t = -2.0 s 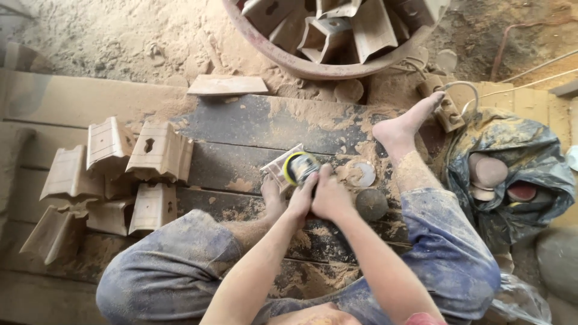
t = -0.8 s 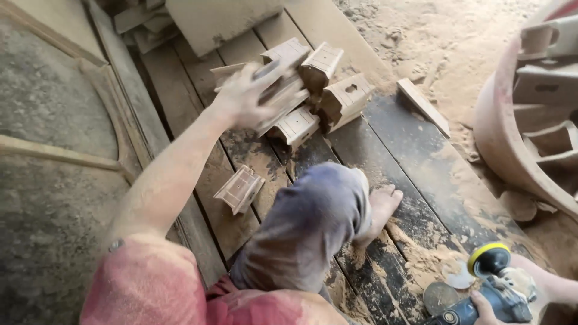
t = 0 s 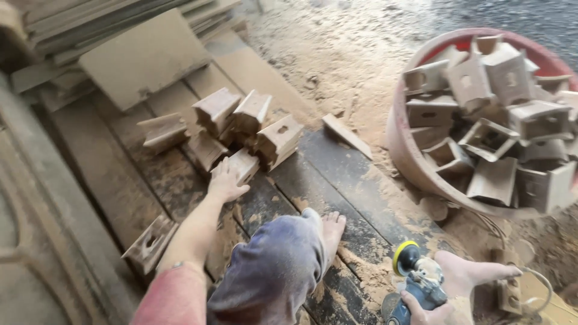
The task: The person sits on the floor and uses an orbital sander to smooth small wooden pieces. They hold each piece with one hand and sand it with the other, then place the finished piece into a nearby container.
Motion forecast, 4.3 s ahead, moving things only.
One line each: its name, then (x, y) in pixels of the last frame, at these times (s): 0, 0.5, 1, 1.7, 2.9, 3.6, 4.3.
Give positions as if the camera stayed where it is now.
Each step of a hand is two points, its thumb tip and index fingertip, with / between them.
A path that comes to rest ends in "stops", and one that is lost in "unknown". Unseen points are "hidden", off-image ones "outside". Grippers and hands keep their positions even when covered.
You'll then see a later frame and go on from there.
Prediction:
blue sander with yellow pad: (421, 278) (427, 287) (437, 296) (420, 277) (366, 230) (395, 247) (369, 236)
small hollow wooden box piece: (240, 167) (247, 193) (381, 165) (378, 244) (415, 228) stops
left hand: (249, 188)/(234, 163) (250, 203)/(233, 183) (367, 195)/(363, 167) (343, 251)/(363, 229) (377, 247)/(361, 243) (417, 262)/(401, 262) (392, 251)/(374, 250)
right hand: (402, 290)/(423, 297) (407, 295)/(438, 303) (414, 305)/(447, 312) (400, 287)/(431, 290) (369, 250)/(379, 244) (393, 265)/(405, 263) (369, 259)/(378, 254)

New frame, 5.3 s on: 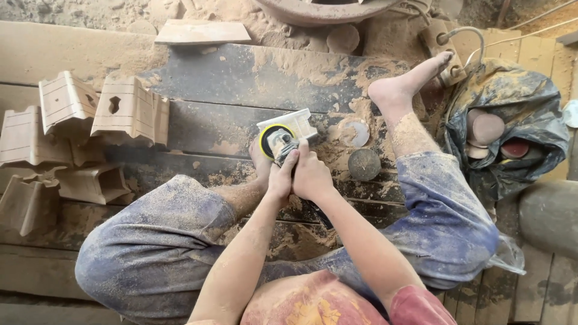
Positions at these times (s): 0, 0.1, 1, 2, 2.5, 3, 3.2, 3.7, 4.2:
blue sander with yellow pad: (283, 146) (285, 145) (295, 115) (339, 130) (348, 129) (264, 124) (289, 121) (282, 120) (277, 126)
small hollow wooden box piece: (289, 129) (289, 129) (289, 129) (290, 134) (293, 130) (267, 123) stops
left hand: (303, 146)/(302, 150) (312, 146)/(308, 149) (321, 110)/(313, 125) (312, 148)/(289, 137) (285, 132)/(290, 115) (284, 129)/(279, 133) (312, 117)/(304, 135) (305, 112)/(303, 132) (302, 119)/(292, 136)
right hand: (296, 168)/(304, 142) (303, 168)/(308, 143) (308, 135)/(315, 117) (333, 154)/(358, 130) (334, 156)/(367, 135) (267, 157)/(283, 130) (299, 147)/(311, 127) (293, 143)/(301, 126) (289, 146)/(297, 130)

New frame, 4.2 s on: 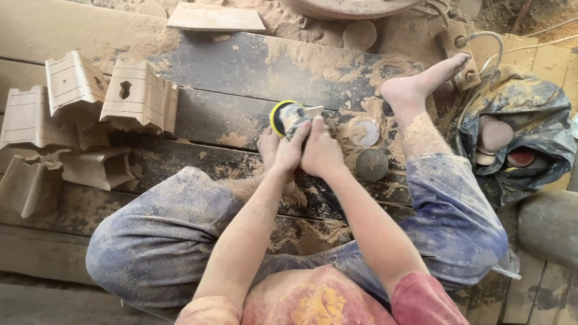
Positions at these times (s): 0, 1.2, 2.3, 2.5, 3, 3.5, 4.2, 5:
blue sander with yellow pad: (294, 122) (336, 127) (324, 111) (286, 124) (297, 138) (374, 140) (305, 118) (292, 109)
small hollow wooden box piece: (302, 118) (302, 118) (302, 118) (302, 118) (302, 118) (313, 124) (287, 126) (293, 118)
left hand: (323, 117)/(308, 132) (357, 134)/(345, 137) (350, 114)/(338, 126) (308, 125)/(298, 135) (320, 141)/(316, 149) (297, 143)/(308, 113) (297, 129)/(280, 132) (317, 108)/(303, 120)
right hand: (305, 143)/(313, 127) (340, 151)/(357, 138) (336, 141)/(347, 121) (299, 150)/(306, 127) (307, 165)/(317, 143) (357, 162)/(392, 147) (301, 149)/(324, 114) (308, 134)/(315, 114)

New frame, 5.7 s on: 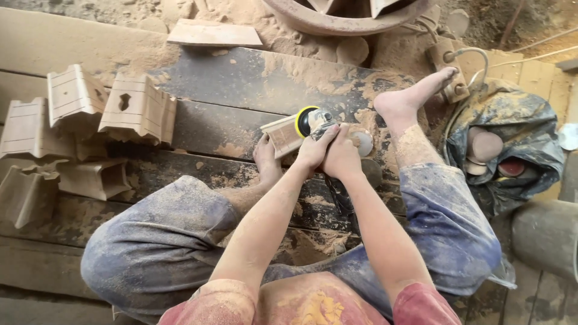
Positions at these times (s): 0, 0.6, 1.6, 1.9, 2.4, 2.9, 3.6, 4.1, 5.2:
blue sander with yellow pad: (319, 125) (314, 134) (331, 142) (320, 148) (333, 144) (332, 140) (285, 134) (286, 127) (329, 134)
left hand: (348, 127)/(330, 138) (341, 138)/(330, 147) (361, 149)/(346, 157) (353, 154)/(335, 163) (364, 150)/(342, 157) (356, 144)/(337, 152) (301, 135)/(274, 131) (303, 124)/(286, 137) (273, 136)/(264, 131)
right hand: (327, 145)/(340, 132) (325, 158)/(333, 147) (337, 170)/(349, 152) (327, 174)/(336, 158) (337, 168)/(349, 153) (339, 167)/(348, 148) (300, 157)/(304, 135) (302, 147)/(307, 128) (319, 162)/(350, 140)

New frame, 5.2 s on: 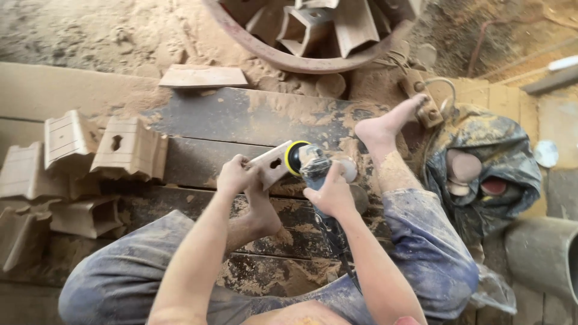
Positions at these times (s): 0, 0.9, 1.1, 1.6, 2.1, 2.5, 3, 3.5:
blue sander with yellow pad: (312, 165) (267, 160) (293, 152) (298, 158) (301, 159) (292, 153) (288, 149) (292, 159)
small hollow wooden box piece: (272, 165) (234, 162) stops
left hand: (261, 169)/(253, 164) (289, 157)/(286, 176) (317, 152)/(308, 169) (317, 161)/(310, 174) (322, 162)/(314, 173) (314, 154)/(307, 168) (310, 149)/(304, 163) (320, 161)/(311, 174)
right hand: (304, 192)/(333, 169) (280, 173)/(289, 164) (309, 174)/(319, 157) (310, 177)/(320, 162) (312, 176)/(323, 164) (308, 175)/(319, 155) (307, 170)/(315, 154) (309, 182)/(319, 161)

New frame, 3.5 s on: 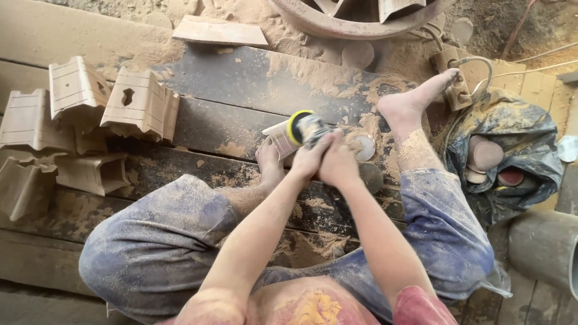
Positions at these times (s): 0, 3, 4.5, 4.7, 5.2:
blue sander with yellow pad: (312, 131) (384, 156) (302, 136) (275, 137) (288, 126)
small hollow wooden box piece: (91, 173) (84, 191) (279, 139) (289, 131) (289, 131)
left hand: (344, 135)/(329, 149) (93, 174)/(63, 195) (296, 162)/(283, 149) (295, 137)/(279, 147) (309, 124)/(297, 141)
right hand: (326, 156)/(338, 135) (368, 174)/(395, 157) (297, 165)/(318, 138) (285, 164)/(295, 139) (303, 146)/(310, 133)

